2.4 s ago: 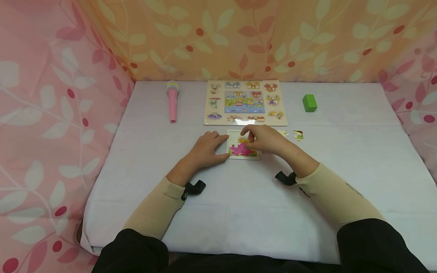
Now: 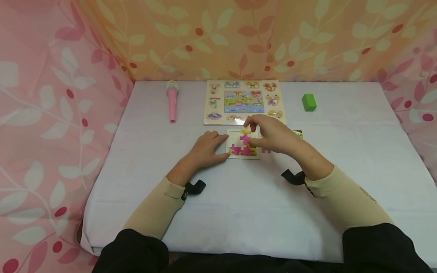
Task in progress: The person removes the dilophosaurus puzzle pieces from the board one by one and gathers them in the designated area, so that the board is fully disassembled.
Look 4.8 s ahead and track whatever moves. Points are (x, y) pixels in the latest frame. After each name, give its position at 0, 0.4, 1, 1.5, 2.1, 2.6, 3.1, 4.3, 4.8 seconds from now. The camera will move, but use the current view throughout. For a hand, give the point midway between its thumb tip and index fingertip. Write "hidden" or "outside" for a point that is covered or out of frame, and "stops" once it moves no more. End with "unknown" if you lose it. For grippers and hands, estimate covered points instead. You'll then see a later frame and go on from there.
pink and yellow puzzle piece: (245, 137) (259, 132) (281, 136) (285, 143) (281, 148) stops
right hand: (246, 135) (260, 132) (284, 136) (286, 144) (282, 148) (282, 147) (279, 137) (249, 145) (252, 146)

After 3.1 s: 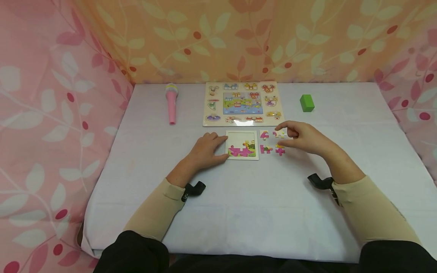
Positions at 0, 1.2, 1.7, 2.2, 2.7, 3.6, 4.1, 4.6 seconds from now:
yellow and green puzzle piece: (250, 144) (250, 144) (249, 144) (249, 144) (249, 144) (261, 132) (284, 129) (299, 138)
right hand: (277, 138) (248, 146) (251, 147) (251, 147) (251, 146) (265, 135) (288, 132) (303, 140)

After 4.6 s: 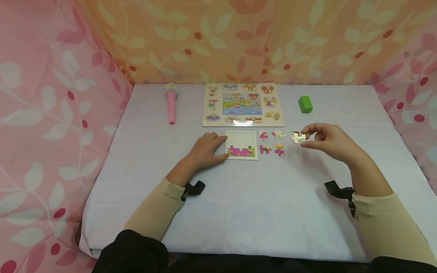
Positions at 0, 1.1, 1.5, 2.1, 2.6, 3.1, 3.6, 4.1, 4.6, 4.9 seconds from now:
yellow and green puzzle piece: (298, 138) (296, 151) stops
right hand: (302, 140) (298, 153) (298, 151) (287, 138) (262, 137) (238, 145) (231, 154) (231, 153) (231, 152) (236, 148)

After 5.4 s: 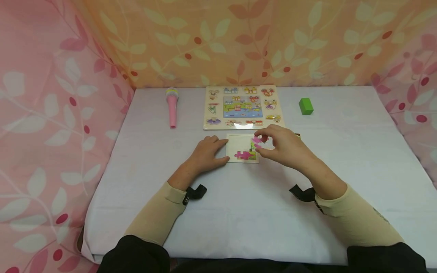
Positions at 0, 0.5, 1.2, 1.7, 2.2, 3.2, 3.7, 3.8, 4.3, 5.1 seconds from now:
pink and green corner puzzle piece: (256, 144) (272, 155) (266, 168) stops
right hand: (256, 145) (272, 156) (266, 170) (267, 168) (266, 154) (240, 156) (243, 157) (243, 157) (243, 157) (250, 152)

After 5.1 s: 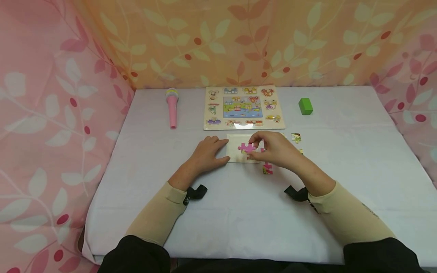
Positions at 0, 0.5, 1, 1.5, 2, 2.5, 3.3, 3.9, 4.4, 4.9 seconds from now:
mostly pink puzzle piece: (246, 148) (266, 151) (286, 163) (283, 169) stops
right hand: (250, 152) (271, 155) (290, 167) (287, 172) (289, 166) (289, 156) (262, 146) (249, 155) stops

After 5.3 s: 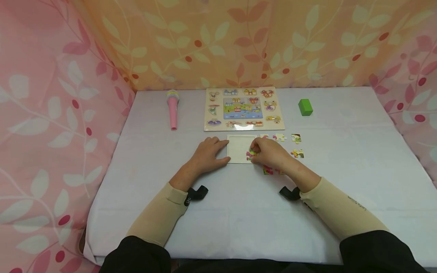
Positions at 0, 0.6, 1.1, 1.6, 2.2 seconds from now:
green and pink corner puzzle piece: (251, 155) (251, 154) (267, 150) (299, 155) (302, 167)
right hand: (252, 156) (252, 157) (268, 154) (300, 158) (304, 170)

